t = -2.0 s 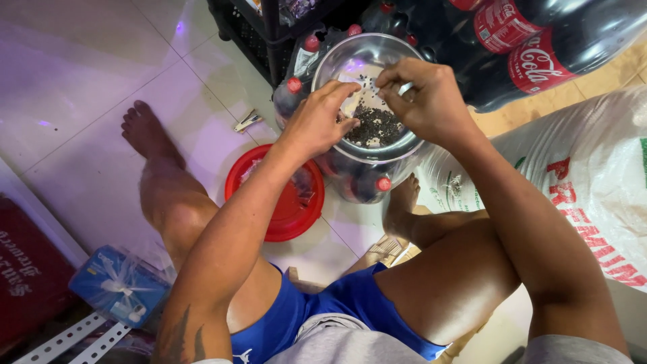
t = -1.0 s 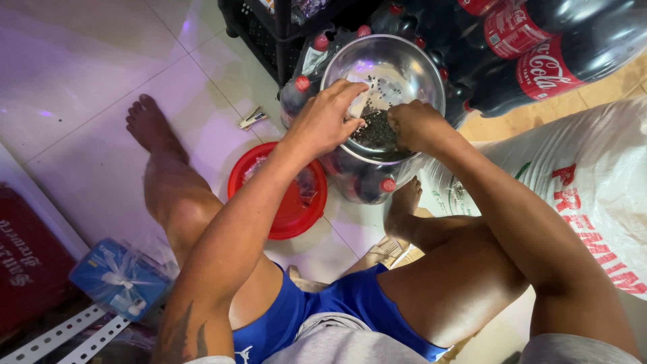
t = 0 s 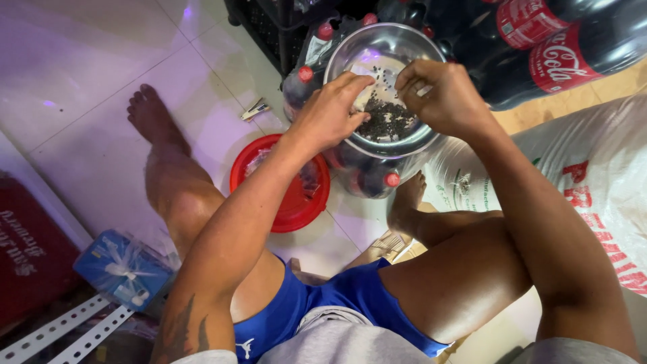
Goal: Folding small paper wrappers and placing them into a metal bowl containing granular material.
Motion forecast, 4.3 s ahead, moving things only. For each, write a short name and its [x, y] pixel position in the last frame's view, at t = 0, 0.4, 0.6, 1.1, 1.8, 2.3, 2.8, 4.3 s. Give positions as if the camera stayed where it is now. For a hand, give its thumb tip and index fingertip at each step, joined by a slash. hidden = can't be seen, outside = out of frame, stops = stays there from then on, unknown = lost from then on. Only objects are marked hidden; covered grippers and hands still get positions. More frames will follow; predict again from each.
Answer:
right hand: [408, 97]/[401, 90] [399, 93]/[391, 84] [402, 86]/[396, 81] [391, 133]/[383, 125] [404, 86]/[401, 78] [402, 84]/[397, 82] [388, 131]/[380, 125] [392, 133]/[390, 116]

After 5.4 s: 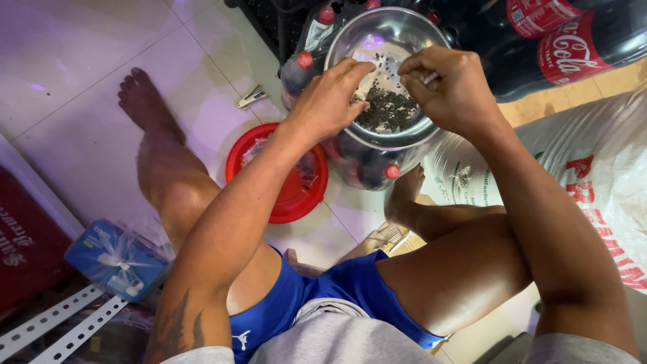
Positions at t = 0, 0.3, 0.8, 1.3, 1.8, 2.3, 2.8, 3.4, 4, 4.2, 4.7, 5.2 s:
small clear plastic sachet: [368, 83] [372, 83] [369, 83] [371, 83] [369, 84] [368, 84] [368, 84] [368, 84] [378, 81] [374, 83] [380, 73] [392, 73]
left hand: [360, 104]/[372, 62] [362, 105]/[374, 64] [362, 103]/[372, 63] [362, 104]/[373, 63] [361, 106]/[371, 64] [359, 103]/[370, 62] [360, 104]/[372, 63] [360, 106]/[371, 64] [373, 109]/[380, 59] [378, 102]/[379, 67] [373, 79]/[377, 65] [383, 77]/[388, 71]
right hand: [408, 81]/[403, 73] [403, 82]/[395, 73] [400, 116]/[396, 109] [404, 110]/[396, 112] [405, 78]/[402, 67] [400, 105]/[395, 99] [397, 115]/[395, 117] [407, 84]/[402, 70] [390, 92]/[398, 63] [406, 81]/[405, 58] [402, 67]/[404, 50] [404, 71]/[407, 60]

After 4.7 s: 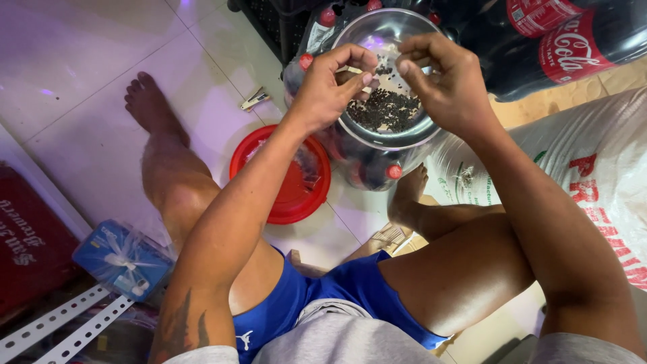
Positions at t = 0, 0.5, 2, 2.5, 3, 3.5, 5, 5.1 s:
small clear plastic sachet: [378, 73] [390, 73] [252, 156] hidden hidden hidden hidden hidden
left hand: [372, 78]/[375, 65] [382, 77]/[386, 70] [261, 155]/[261, 153] [287, 170]/[293, 171] [285, 179]/[289, 173] [290, 175]/[293, 172] [299, 179]/[289, 162] [300, 179]/[287, 162]
right hand: [400, 66]/[402, 49] [402, 70]/[404, 60] [414, 80]/[424, 79] [421, 101]/[419, 87] [414, 102]/[415, 89] stops

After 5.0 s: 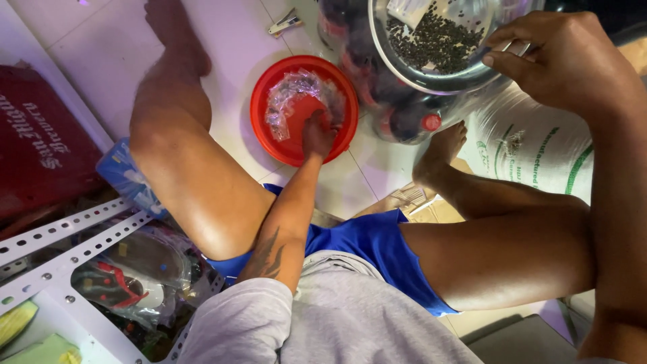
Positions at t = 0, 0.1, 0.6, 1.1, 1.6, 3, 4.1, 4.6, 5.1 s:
small clear plastic sachet: hidden hidden hidden hidden hidden hidden [467, 1] outside outside
left hand: [333, 130]/[325, 110] [333, 130]/[322, 110] [318, 152]/[310, 134] [317, 54]/[315, 24] [396, 0]/outside [395, 1]/outside outside [502, 3]/outside outside/[504, 10]
right hand: [498, 58]/[500, 36] [497, 58]/[499, 36] [506, 48]/[508, 37] [541, 27]/[529, 32] [485, 17]/[485, 16] outside outside [511, 4]/outside outside/[512, 14]

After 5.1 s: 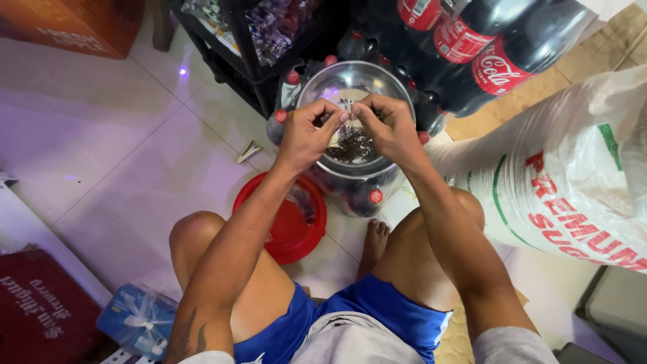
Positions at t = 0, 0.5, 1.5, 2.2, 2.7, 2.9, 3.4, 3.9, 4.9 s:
left hand: [350, 115]/[347, 121] [347, 115]/[348, 123] [342, 115]/[340, 119] [344, 121]/[343, 113] [347, 127]/[345, 117] [341, 117]/[342, 118] [336, 115]/[336, 109] [340, 112]/[337, 106] [347, 131]/[351, 99]
right hand: [353, 105]/[354, 121] [348, 110]/[349, 115] [353, 115]/[351, 108] [359, 102]/[363, 120] [357, 110]/[366, 135] [381, 95]/[366, 124] [363, 109]/[363, 96] [362, 111]/[359, 111] [352, 126]/[341, 116]

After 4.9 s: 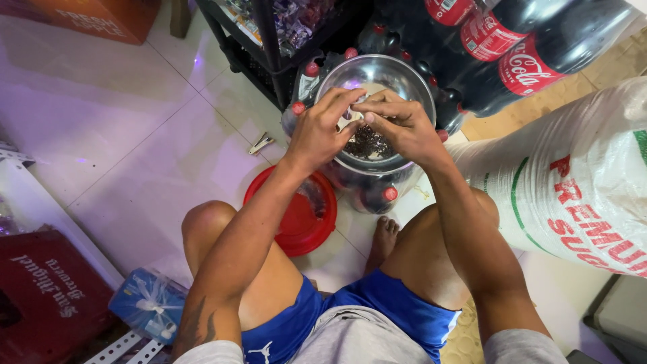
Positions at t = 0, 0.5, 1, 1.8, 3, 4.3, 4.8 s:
left hand: [361, 123]/[367, 91] [363, 126]/[368, 93] [349, 120]/[352, 95] [347, 125]/[351, 95] [354, 130]/[355, 99] [348, 123]/[352, 92] [345, 126]/[352, 94]
right hand: [366, 118]/[356, 108] [361, 126]/[357, 115] [374, 107]/[373, 106] [383, 138]/[373, 131] [372, 109]/[368, 93] [378, 128]/[368, 120] [377, 139]/[366, 132]

